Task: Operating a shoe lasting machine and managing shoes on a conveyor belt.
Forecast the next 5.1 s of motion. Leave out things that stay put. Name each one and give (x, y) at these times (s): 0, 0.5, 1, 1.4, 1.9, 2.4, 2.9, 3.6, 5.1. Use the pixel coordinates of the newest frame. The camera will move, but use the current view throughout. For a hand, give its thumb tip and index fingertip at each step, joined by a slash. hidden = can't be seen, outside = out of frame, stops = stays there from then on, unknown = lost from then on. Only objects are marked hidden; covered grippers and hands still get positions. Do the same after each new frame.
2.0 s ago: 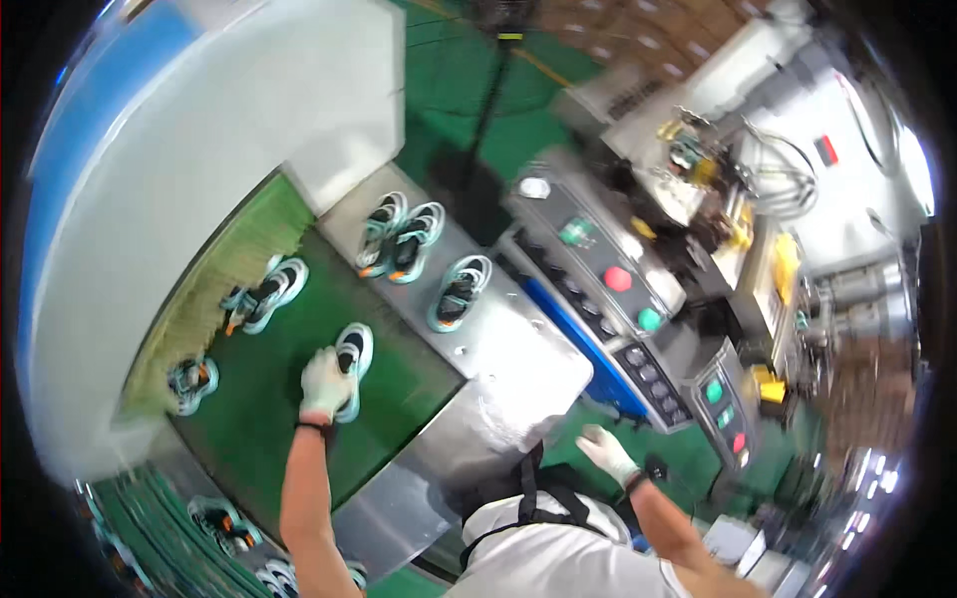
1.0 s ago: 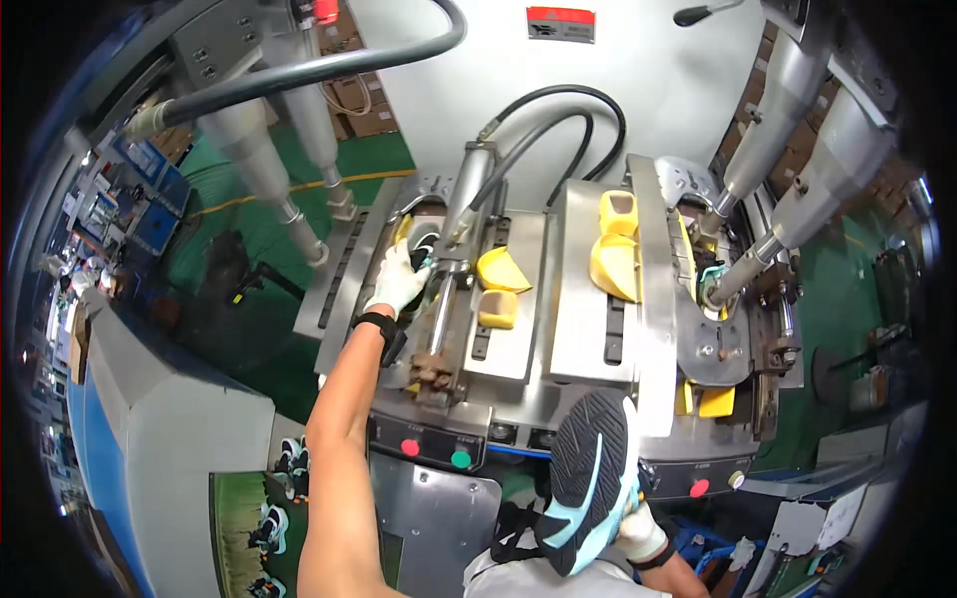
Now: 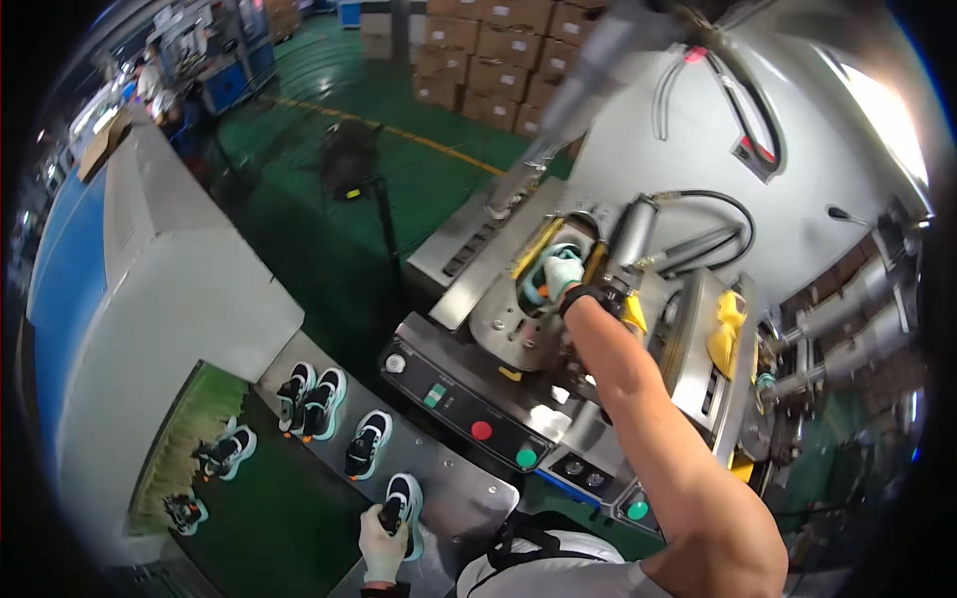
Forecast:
black and turquoise sneaker: (550, 272) (561, 240) (547, 233) (547, 233) (547, 233) (547, 233) (547, 233) hidden hidden
black and turquoise sneaker: (185, 513) (185, 513) (185, 513) (186, 541) (265, 565) outside (726, 549) (747, 540) (704, 411)
black and turquoise sneaker: (766, 387) (766, 387) (766, 387) (766, 387) (766, 387) (766, 387) (766, 387) (721, 396) (432, 524)
left hand: (403, 527)/(379, 511) (417, 534)/(390, 525) (349, 551)/(321, 540) (186, 530)/(175, 531) (261, 564)/(257, 560) (557, 591)/(584, 575) (667, 511)/(679, 483) (711, 386)/(703, 366) (441, 541)/(413, 526)
right hand: (535, 259)/(537, 257) (527, 247)/(526, 250) (507, 452)/(519, 406) (530, 499)/(533, 466) (429, 595)/(442, 561) (544, 594)/(548, 568) (712, 569)/(700, 541) (716, 560)/(707, 538) (679, 410)/(696, 389)

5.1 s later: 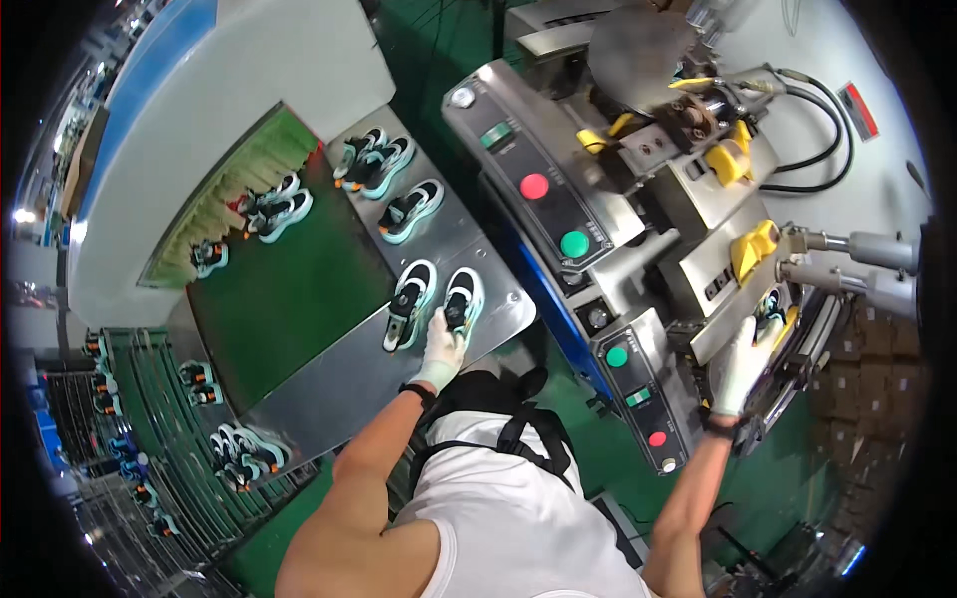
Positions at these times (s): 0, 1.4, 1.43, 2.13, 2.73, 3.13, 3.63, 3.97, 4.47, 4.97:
black and turquoise sneaker: (673, 83) (673, 83) (673, 83) (673, 83) (673, 83) (673, 83) (673, 83) (673, 83) (673, 83) (639, 89)
black and turquoise sneaker: (410, 305) (610, 483) (625, 501) outside hidden hidden hidden hidden hidden hidden
black and turquoise sneaker: (769, 315) hidden hidden hidden hidden hidden hidden (812, 325) stops
black and turquoise sneaker: (461, 306) (593, 525) (604, 537) outside hidden hidden hidden hidden hidden hidden
black and turquoise sneaker: (281, 214) (281, 214) (281, 214) (281, 214) (281, 214) (304, 220) (353, 289) (427, 338) (679, 333) (688, 311)
left hand: (458, 337)/(442, 308) (580, 487)/(608, 472) (589, 502)/(617, 489) outside (393, 278)/(391, 265) (310, 210)/(300, 194) (356, 291)/(351, 292) (400, 345)/(415, 307) (599, 166)/(602, 125) (630, 108)/(618, 87)
right hand: (740, 320)/(763, 315) (585, 522)/(595, 515) (588, 534)/(596, 527) outside (576, 445)/(600, 435) (555, 426)/(576, 422) (511, 360)/(522, 351) (448, 349)/(437, 337) (675, 391)/(664, 330) (671, 364)/(682, 325)

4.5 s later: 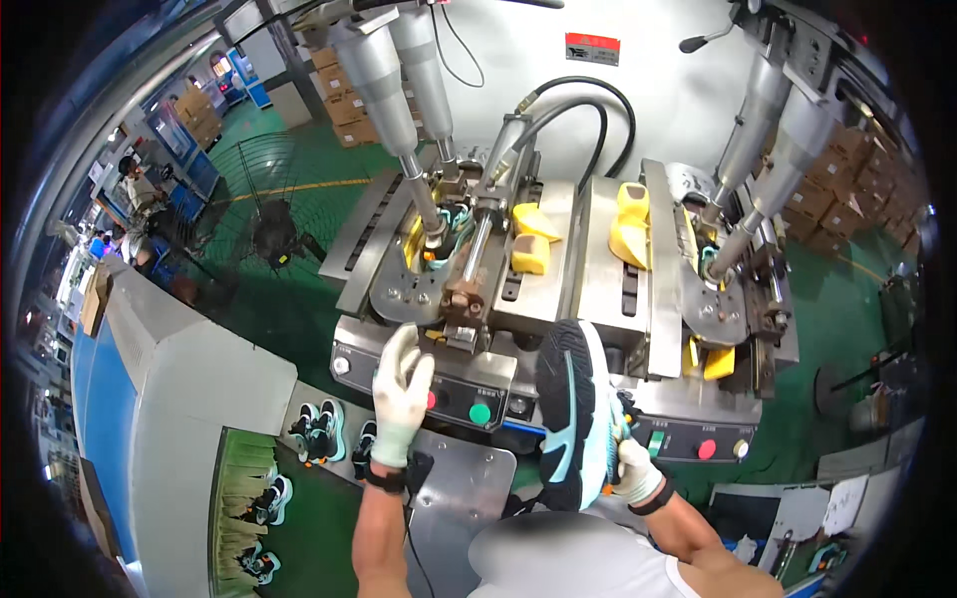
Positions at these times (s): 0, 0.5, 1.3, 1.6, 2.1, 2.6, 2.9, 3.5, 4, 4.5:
black and turquoise sneaker: (446, 236) (436, 239) (387, 413) (410, 491) (431, 480) stops
black and turquoise sneaker: (580, 414) (584, 377) (445, 254) (460, 244) (438, 252) (449, 209) stops
black and turquoise sneaker: (259, 564) (259, 564) (259, 564) (259, 564) (259, 564) (259, 564) (263, 572) (345, 581) (528, 569) (758, 471)
left hand: (427, 362)/(408, 330) (443, 260)/(424, 249) (365, 438)/(361, 423) (420, 514)/(401, 501) (448, 495)/(433, 493) (349, 566)/(336, 568) (267, 564)/(253, 570) (356, 571)/(351, 568) (519, 530)/(514, 501) (688, 344)/(676, 308)
right hand: (613, 453)/(576, 415) (600, 433)/(595, 390) (441, 239)/(442, 242) (448, 248)/(455, 244) (419, 268)/(428, 251) (504, 396)/(491, 356) (547, 446)/(543, 409) (442, 577)/(445, 543) (544, 553)/(541, 530) (741, 499)/(730, 469)

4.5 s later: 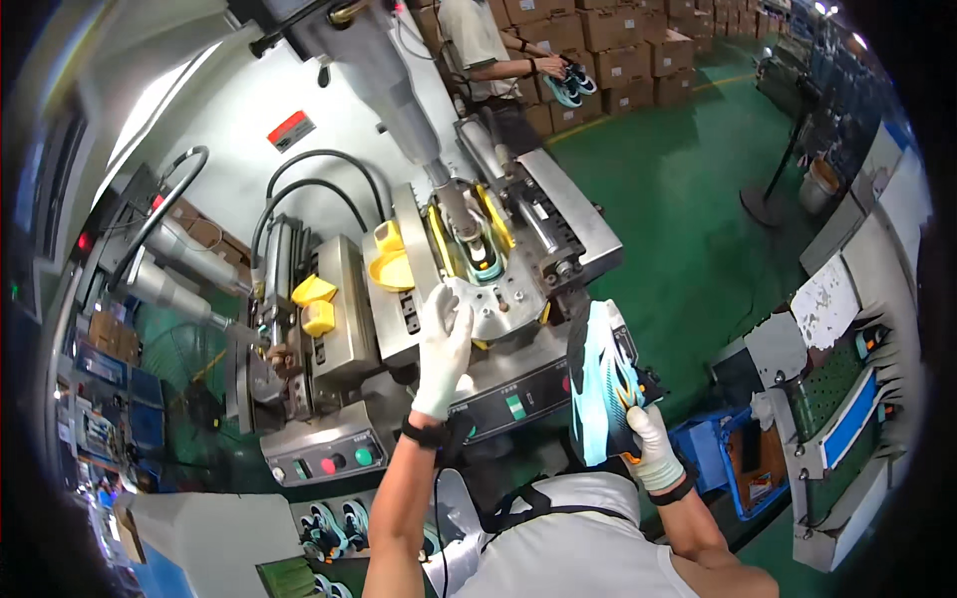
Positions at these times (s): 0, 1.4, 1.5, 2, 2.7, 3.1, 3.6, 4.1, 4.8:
black and turquoise sneaker: (428, 540) (428, 540) (428, 540) (428, 540) (436, 499) (589, 465) (832, 377) (828, 363) hidden
black and turquoise sneaker: (476, 244) (425, 512) (431, 499) (423, 520) (446, 495) (634, 482) (846, 458) (858, 435) hidden
black and turquoise sneaker: (609, 383) (486, 240) (504, 221) (448, 234) stops
black and turquoise sneaker: (332, 589) (332, 589) (332, 589) (332, 589) (332, 589) hidden hidden hidden outside
left hand: (469, 311)/(446, 288) (438, 520)/(424, 515) (442, 515)/(424, 509) (444, 528)/(427, 524) (455, 518)/(441, 511) (572, 505)/(565, 487) (813, 403)/(826, 368) (598, 456)/(593, 443) outside/(342, 597)
right hand: (630, 411)/(613, 383) (493, 235)/(496, 235) (497, 229)/(499, 229) (504, 444)/(476, 412) (456, 499)/(459, 493) (631, 496)/(631, 485) (835, 456)/(850, 465) (679, 445)/(689, 423) (600, 458)/(608, 440)

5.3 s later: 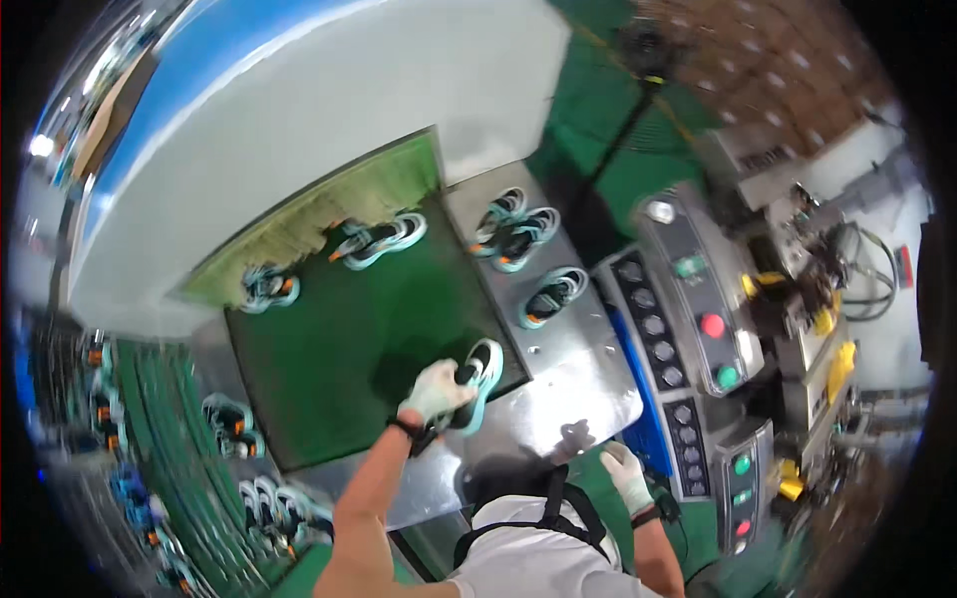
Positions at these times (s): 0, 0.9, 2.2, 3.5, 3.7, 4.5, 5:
black and turquoise sneaker: (833, 257) (833, 257) (766, 234) (535, 404) (526, 408) stops
black and turquoise sneaker: (473, 386) (795, 446) (808, 390) (777, 232) stops
black and turquoise sneaker: (271, 290) (271, 290) (271, 290) (271, 290) (271, 290) (305, 368) (586, 464)
left hand: (474, 392)/(454, 377) (716, 369)/(718, 333) (741, 216)/(734, 212) (538, 435)/(521, 410) (398, 399)/(378, 386) (304, 363)/(301, 357) (591, 481)/(602, 470)
right hand: (603, 456)/(608, 445) (780, 481)/(769, 430) (791, 415)/(783, 391) (669, 365)/(701, 332) (669, 366)/(702, 329) (544, 469)/(569, 441) (556, 482)/(580, 452)

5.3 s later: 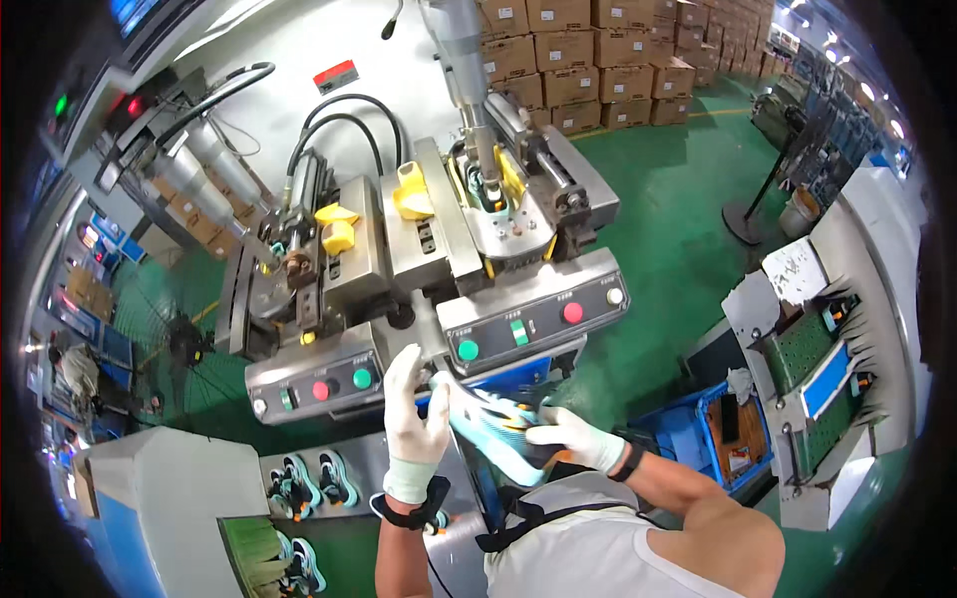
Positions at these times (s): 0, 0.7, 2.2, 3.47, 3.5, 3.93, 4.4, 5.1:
black and turquoise sneaker: (429, 519) (429, 519) (429, 519) (651, 404) (671, 397) (812, 332) (810, 330) hidden
black and turquoise sneaker: (486, 187) (480, 213) (404, 483) (712, 412) (732, 410) (830, 410) (838, 400) hidden
black and turquoise sneaker: (498, 428) (628, 295) (469, 219) hidden hidden hidden hidden hidden
left hand: (437, 387)/(416, 352) (481, 215)/(470, 210) (441, 490)/(418, 488) (628, 432)/(632, 404) (647, 430)/(653, 400) (795, 360)/(804, 325) (649, 410)/(646, 401) (311, 567)/(296, 568)
right hand: (528, 436)/(507, 422) (638, 333)/(629, 314) (495, 374)/(467, 343) (700, 432)/(697, 436) (721, 432)/(717, 433) (822, 412)/(835, 426) (705, 377)/(710, 357) (548, 427)/(550, 409)

